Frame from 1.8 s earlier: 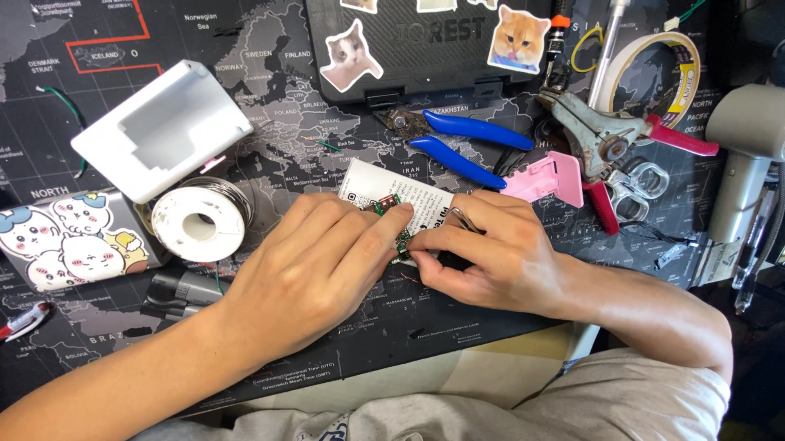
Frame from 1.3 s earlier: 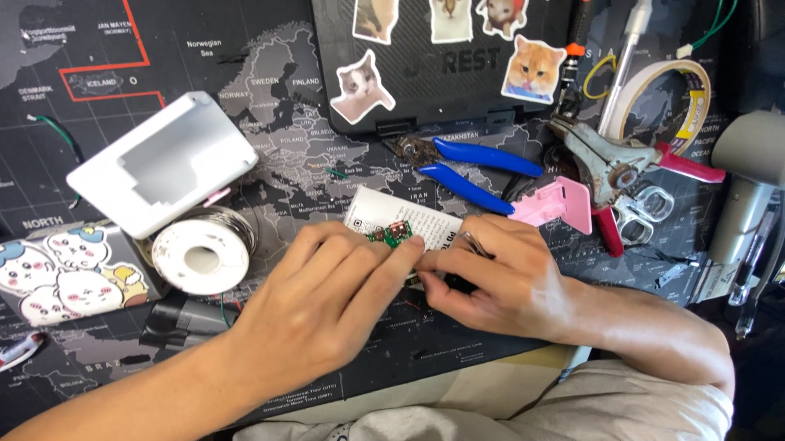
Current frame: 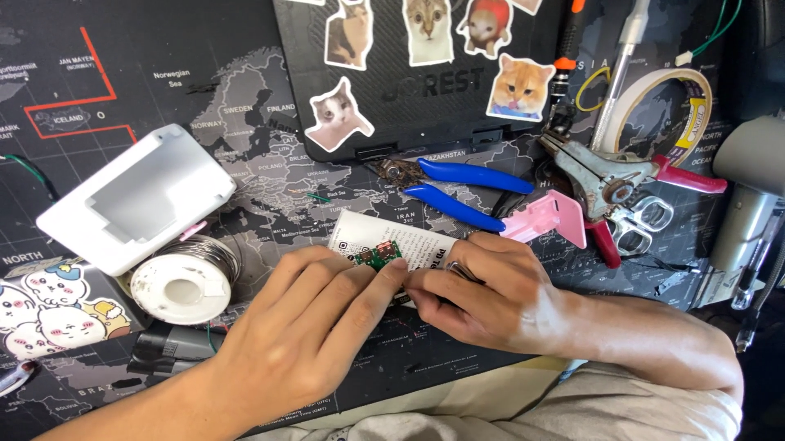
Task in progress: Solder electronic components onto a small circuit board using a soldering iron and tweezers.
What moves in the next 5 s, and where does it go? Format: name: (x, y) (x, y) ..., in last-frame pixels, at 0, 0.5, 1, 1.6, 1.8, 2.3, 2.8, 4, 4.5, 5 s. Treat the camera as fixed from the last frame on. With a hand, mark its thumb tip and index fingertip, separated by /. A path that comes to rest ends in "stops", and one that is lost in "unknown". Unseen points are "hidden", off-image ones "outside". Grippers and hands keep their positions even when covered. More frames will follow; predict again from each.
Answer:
curved metal tweezers: (464, 271) (458, 272) (454, 268) (455, 277) (454, 277) (454, 280) (461, 286) (455, 268) (450, 255) (449, 254)
left hand: (379, 292)/(398, 260) (381, 286)/(394, 261) (374, 285)/(392, 261) (374, 286)/(391, 261) (375, 286)/(392, 262) (377, 289)/(390, 262) (367, 288)/(390, 260) (370, 284)/(392, 262) (398, 308)/(415, 278) (393, 289)/(418, 262)
right hand: (410, 281)/(415, 280) (405, 279)/(405, 274) (402, 276)/(406, 277) (411, 291)/(397, 275) (406, 288)/(406, 274) (406, 288)/(404, 274) (408, 282)/(410, 276) (409, 271)/(415, 279) (408, 279)/(417, 275) (404, 277)/(416, 272)

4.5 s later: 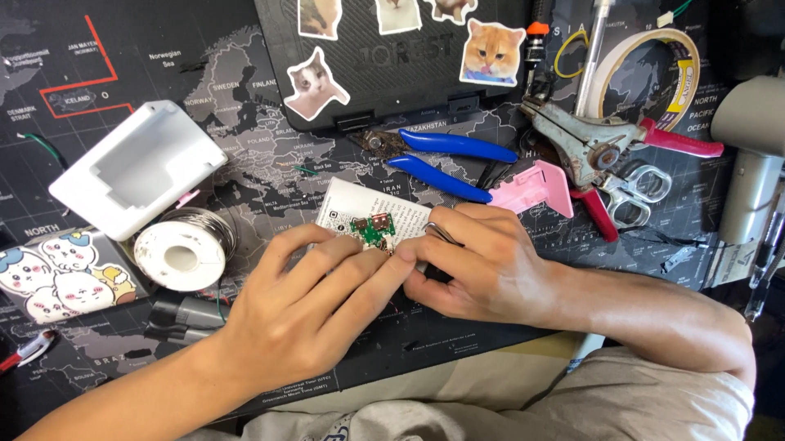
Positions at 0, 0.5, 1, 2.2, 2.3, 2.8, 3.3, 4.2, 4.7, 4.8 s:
small green circuit board: (380, 238) (381, 237) (377, 236) (382, 250) (383, 249) (382, 246) (382, 245) (378, 222) stops
white printed business card: (378, 222) (373, 223) (373, 226) (370, 235) (371, 234) (365, 231) (370, 225) (376, 223) (378, 229) (378, 229)
curved metal tweezers: (442, 233) (440, 232) (439, 232) (426, 281) (427, 280) (433, 269) (444, 259) (438, 227) stops
left hand: (385, 278)/(402, 251) (381, 262)/(405, 235) (374, 251)/(400, 228) (341, 258)/(362, 245) (352, 254)/(361, 248) (356, 253)/(358, 254) (361, 253)/(356, 257) (369, 237)/(351, 224) stops
right hand: (400, 257)/(410, 254) (396, 255)/(409, 251) (393, 250)/(400, 250) (409, 277)/(411, 257) (409, 278)/(411, 259) (413, 270)/(411, 255) (443, 248)/(416, 225) (442, 210)/(422, 206) (439, 209)/(417, 209) (439, 214)/(418, 211)

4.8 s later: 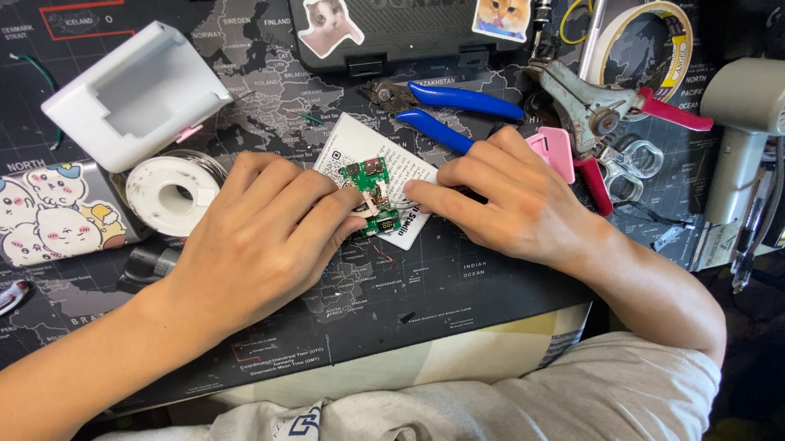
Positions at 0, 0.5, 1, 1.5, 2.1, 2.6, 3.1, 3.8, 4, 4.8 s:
small green circuit board: (373, 194) (372, 185) (370, 182) (371, 183) (370, 188) (378, 192) (384, 206) (390, 217) stops
curved metal tweezers: (429, 205) (430, 194) (430, 191) (430, 191) (441, 188) (439, 192) (444, 204) (448, 216) stops
left hand: (365, 209)/(345, 197) (359, 196)/(345, 187) (359, 194)/(345, 184) (361, 198)/(347, 187) (361, 203)/(344, 190) (370, 207)/(353, 195) (362, 211)/(362, 213) (368, 232)/(370, 228) stops
right hand: (432, 189)/(411, 187) (432, 169)/(405, 178) (426, 168)/(402, 174) (427, 170)/(402, 177) (433, 172)/(403, 182) (427, 188)/(408, 186) (438, 203)/(422, 199) (446, 230)/(431, 219) stops

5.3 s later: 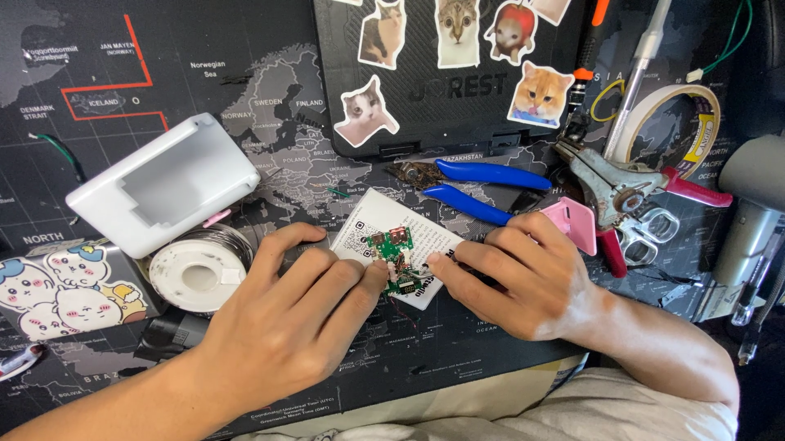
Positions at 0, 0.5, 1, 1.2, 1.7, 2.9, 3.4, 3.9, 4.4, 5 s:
small green circuit board: (397, 260) (398, 259) (397, 259) (396, 259) (395, 258) (431, 241) (448, 291) (449, 297) (446, 270) (448, 270)
curved metal tweezers: (454, 261) (454, 262) (453, 262) (452, 262) (456, 263) (525, 294) stops
black-handled soldering iron: hidden hidden hidden hidden hidden outside outside (688, 329) (667, 371) (641, 340)
left hand: (372, 277)/(376, 267) (373, 276)/(377, 270) (375, 276)/(376, 268) (373, 278)/(376, 268) (371, 274)/(375, 267) (382, 254)/(426, 266) (424, 311)/(436, 310) (438, 322)/(435, 317) (429, 305)/(432, 300) (436, 312)/(436, 301)
right hand: (448, 272)/(435, 261) (446, 272)/(435, 261) (446, 271)/(435, 260) (445, 271)/(434, 259) (447, 274)/(437, 256) outside outside (672, 333)/(655, 330) (645, 347)/(626, 340) (613, 333)/(596, 312)

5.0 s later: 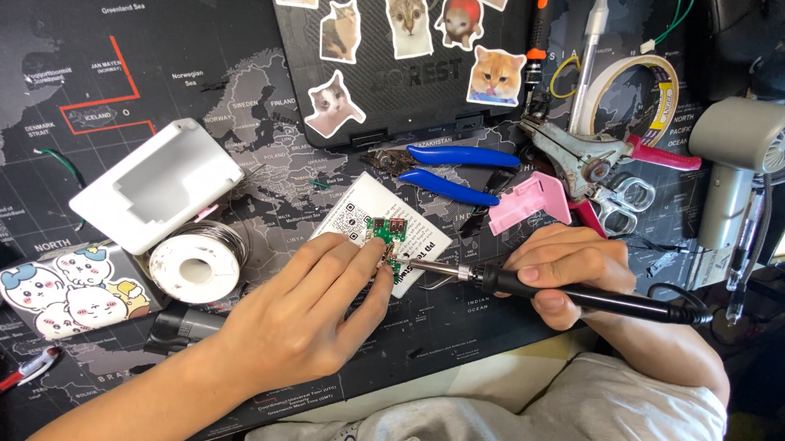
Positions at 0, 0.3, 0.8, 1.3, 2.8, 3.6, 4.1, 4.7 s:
small green circuit board: (388, 245) (389, 246) (389, 246) (388, 245) (395, 243) (391, 250) (368, 249) (370, 266)
black-handled soldering iron: (549, 289) (550, 289) (546, 292) (548, 308) (575, 305) (615, 312) outside outside
left hand: (377, 282)/(380, 273) (376, 285)/(380, 274) (375, 280)/(380, 273) (380, 280)/(381, 272) (382, 278)/(390, 254) (368, 270)/(381, 251) (345, 273)/(365, 249) (364, 271)/(363, 263)
right hand: (545, 292)/(533, 276) (541, 291)/(531, 276) (541, 299)/(530, 280) (541, 321)/(528, 295) (582, 318)/(553, 292) (646, 327)/(611, 288) outside outside

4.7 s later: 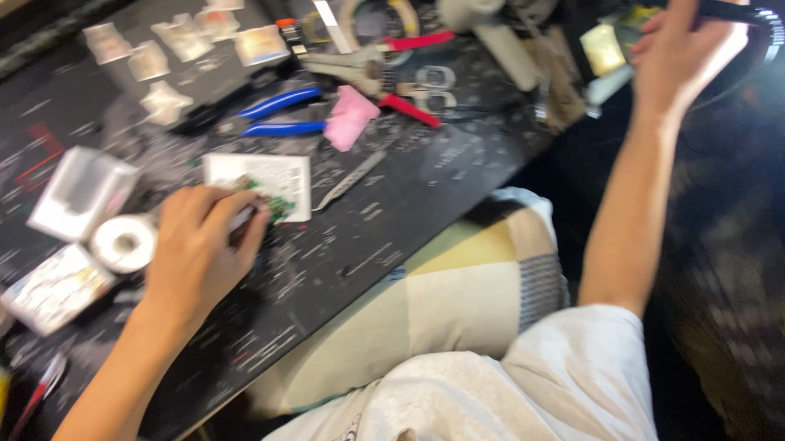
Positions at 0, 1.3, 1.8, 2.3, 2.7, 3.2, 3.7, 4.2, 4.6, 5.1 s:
small green circuit board: (263, 202) (232, 189) (222, 198) (222, 200) (225, 202) stops
curved metal tweezers: (351, 180) (268, 151) (254, 187) stops
left hand: (261, 209)/(254, 200) (235, 198)/(216, 196) (222, 205)/(208, 215) (227, 210)/(212, 215) (228, 210)/(212, 217) (226, 209)/(212, 211) stops
right hand: outside (247, 144)/(253, 144) (235, 187)/(249, 165) (243, 192)/(252, 173) (242, 191)/(252, 171) (242, 189)/(245, 167) (238, 190)/(243, 174) (245, 193)/(250, 175) (239, 184)/(245, 167) (241, 190)/(245, 173)

